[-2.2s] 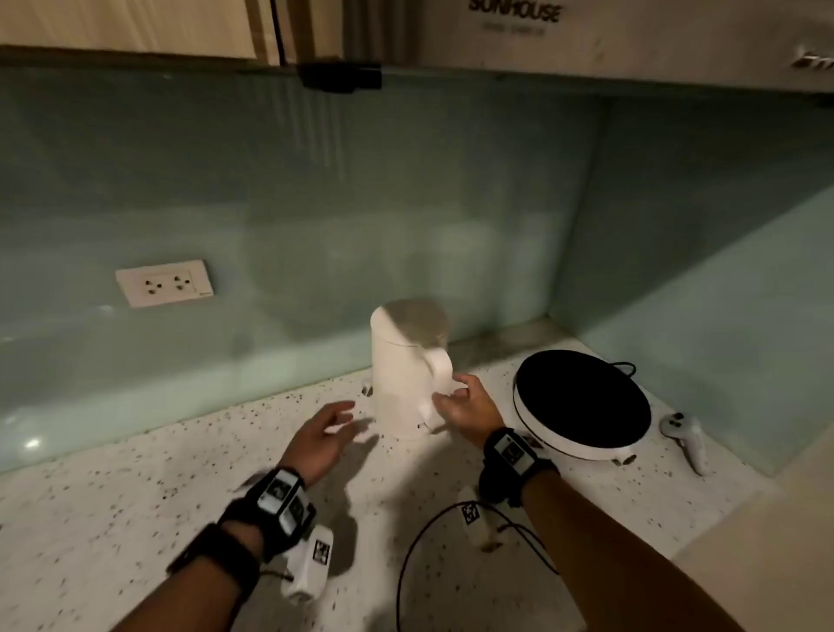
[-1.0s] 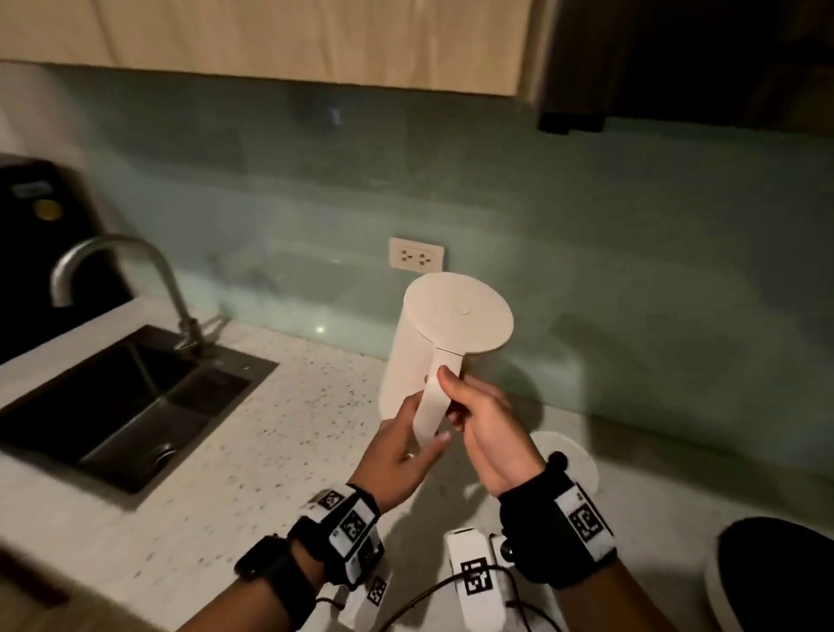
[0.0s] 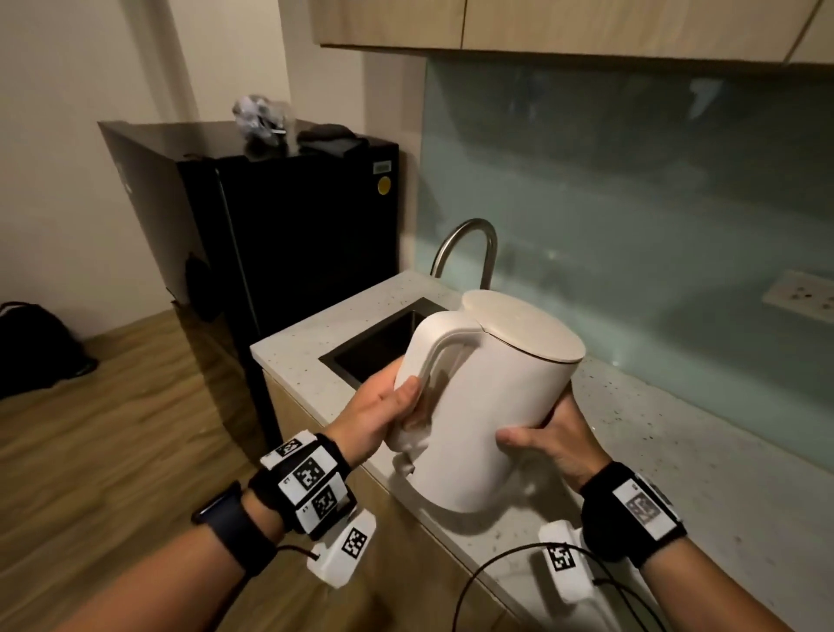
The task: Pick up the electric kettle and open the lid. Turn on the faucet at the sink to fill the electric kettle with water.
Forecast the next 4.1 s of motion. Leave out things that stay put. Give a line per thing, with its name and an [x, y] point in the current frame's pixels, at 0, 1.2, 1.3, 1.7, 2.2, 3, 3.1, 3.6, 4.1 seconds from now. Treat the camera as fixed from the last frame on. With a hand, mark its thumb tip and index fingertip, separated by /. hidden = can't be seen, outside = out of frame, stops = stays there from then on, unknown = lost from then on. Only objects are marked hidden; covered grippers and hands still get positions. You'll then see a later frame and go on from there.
white electric kettle: [485, 401] [378, 292] [373, 289] [357, 317] [368, 310] [379, 314] [382, 315] [403, 331] [413, 329]
left hand: [431, 382]/[440, 380] [331, 265]/[330, 298] [324, 269]/[322, 301] [297, 279]/[305, 314] [305, 272]/[316, 301] [327, 283]/[329, 317] [330, 285]/[335, 318] [357, 292]/[367, 315] [375, 290]/[376, 313]
right hand: [496, 441]/[521, 369] [387, 287]/[393, 253] [399, 253]/[409, 227] [408, 302]/[412, 296] [384, 275]/[399, 257] [397, 266]/[415, 239] [407, 297]/[436, 273] [402, 349]/[437, 307] [445, 327]/[448, 317]

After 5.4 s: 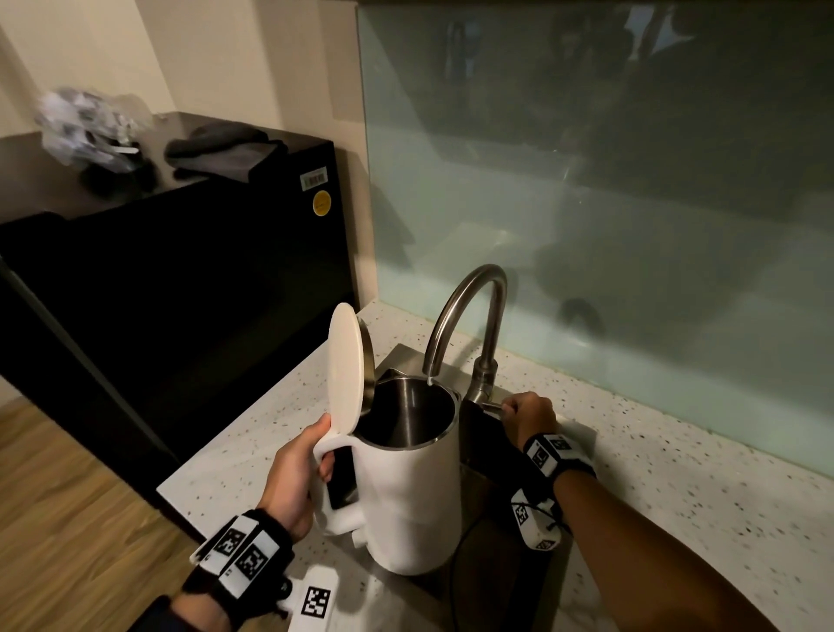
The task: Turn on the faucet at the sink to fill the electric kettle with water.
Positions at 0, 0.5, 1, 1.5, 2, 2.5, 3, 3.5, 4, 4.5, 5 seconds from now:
white electric kettle: [405, 474] [404, 475] [411, 479] [414, 482] [415, 481] [414, 482] [415, 483] stops
left hand: [336, 418]/[336, 449] [328, 423]/[339, 450] [339, 422]/[345, 465] [337, 421]/[342, 466] [344, 418]/[342, 460] [343, 415]/[345, 456] [341, 416]/[340, 460] [342, 417]/[341, 459] [347, 417]/[348, 458] [345, 423]/[344, 465] [346, 423]/[343, 466]
right hand: [506, 406]/[501, 419] [504, 408]/[500, 413] [423, 518]/[452, 414] [404, 521]/[449, 418] [406, 513]/[453, 413] [407, 513]/[454, 413] [407, 515]/[452, 417] [413, 519]/[453, 418] [417, 519]/[459, 421] stops

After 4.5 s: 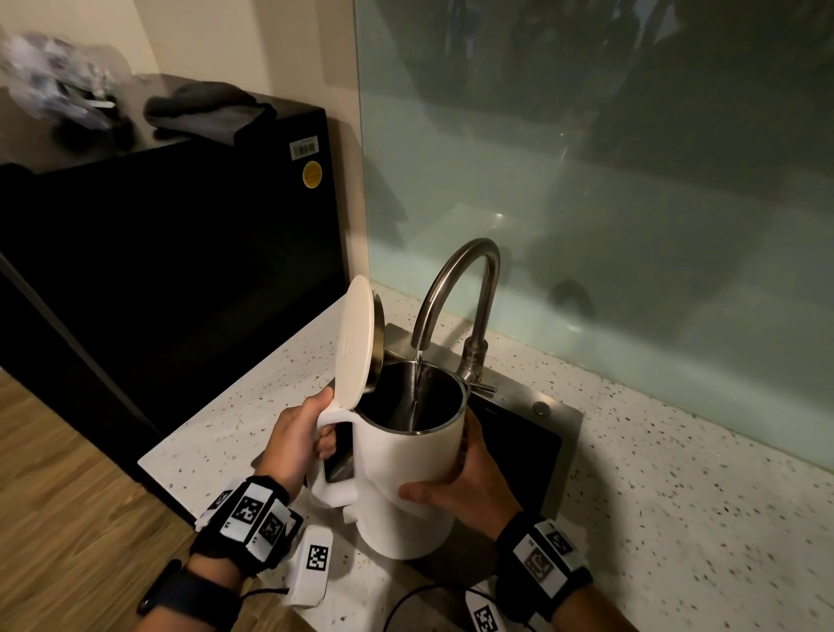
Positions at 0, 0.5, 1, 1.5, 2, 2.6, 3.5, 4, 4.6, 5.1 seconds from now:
right hand: [400, 496]/[445, 400] [401, 497]/[443, 402] [403, 497]/[442, 405] [404, 502]/[445, 408] [407, 495]/[445, 407] [407, 496]/[442, 406] [407, 487]/[446, 402] [460, 441]/[453, 452] [460, 446]/[453, 450] [454, 439]/[451, 445]

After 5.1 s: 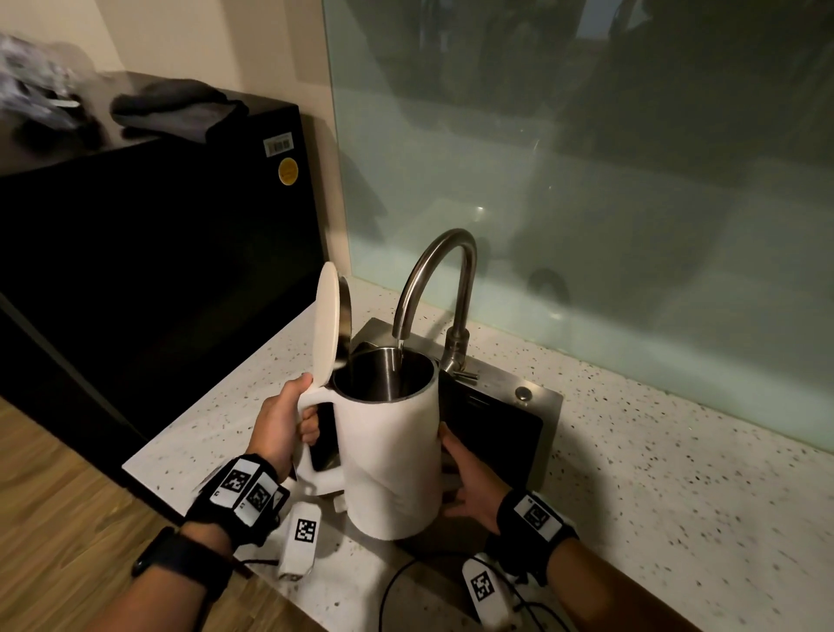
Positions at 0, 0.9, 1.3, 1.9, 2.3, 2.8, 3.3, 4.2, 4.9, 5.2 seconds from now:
left hand: [308, 379]/[307, 417] [307, 377]/[310, 413] [305, 379]/[309, 416] [319, 392]/[320, 424] [307, 376]/[311, 409] [308, 377]/[311, 411] [304, 379]/[308, 415] [302, 379]/[306, 415] [315, 379]/[319, 414] [315, 379]/[319, 414]
right hand: [437, 424]/[436, 432] [430, 425]/[433, 434] [434, 428]/[426, 435] [436, 436]/[433, 435] [437, 431]/[424, 432] [435, 433]/[424, 436] [434, 433]/[425, 433] [430, 429]/[421, 426] [383, 472]/[421, 389] [383, 473]/[422, 388]

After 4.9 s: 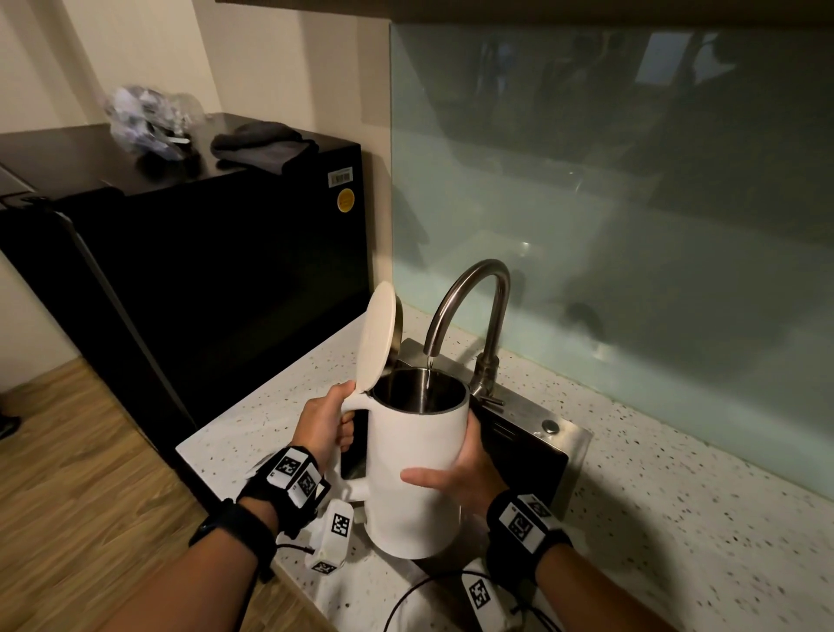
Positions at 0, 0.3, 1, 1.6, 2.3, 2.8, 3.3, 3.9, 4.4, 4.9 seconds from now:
right hand: [404, 477]/[447, 406] [404, 479]/[447, 405] [491, 426]/[495, 395] [489, 433]/[489, 403] [413, 483]/[448, 411] stops

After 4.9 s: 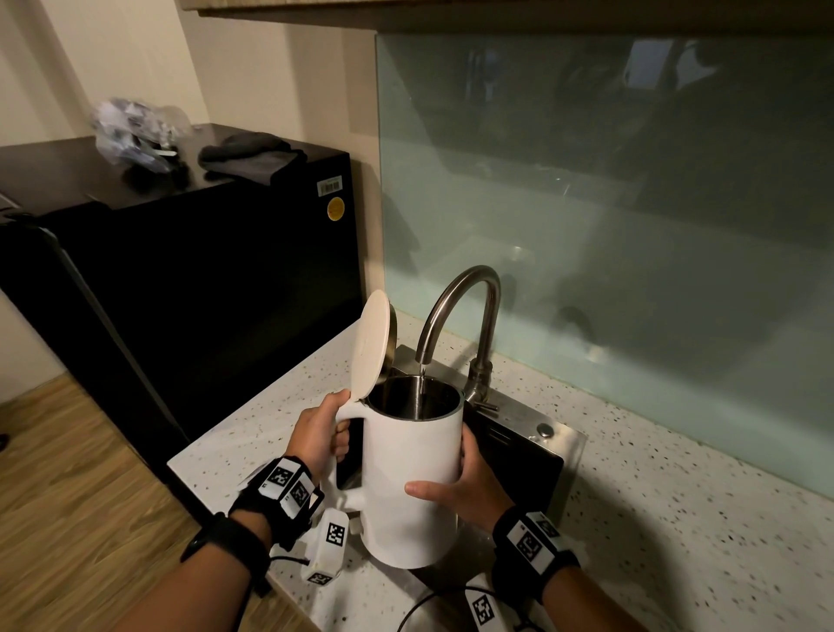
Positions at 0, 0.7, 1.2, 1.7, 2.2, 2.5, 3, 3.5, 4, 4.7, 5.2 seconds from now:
right hand: [407, 492]/[441, 418] [407, 491]/[441, 417] [407, 491]/[443, 418] [408, 490]/[441, 418] [407, 492]/[442, 419] [405, 492]/[441, 419] [406, 493]/[440, 425] [407, 520]/[448, 451] [407, 524]/[446, 453] stops

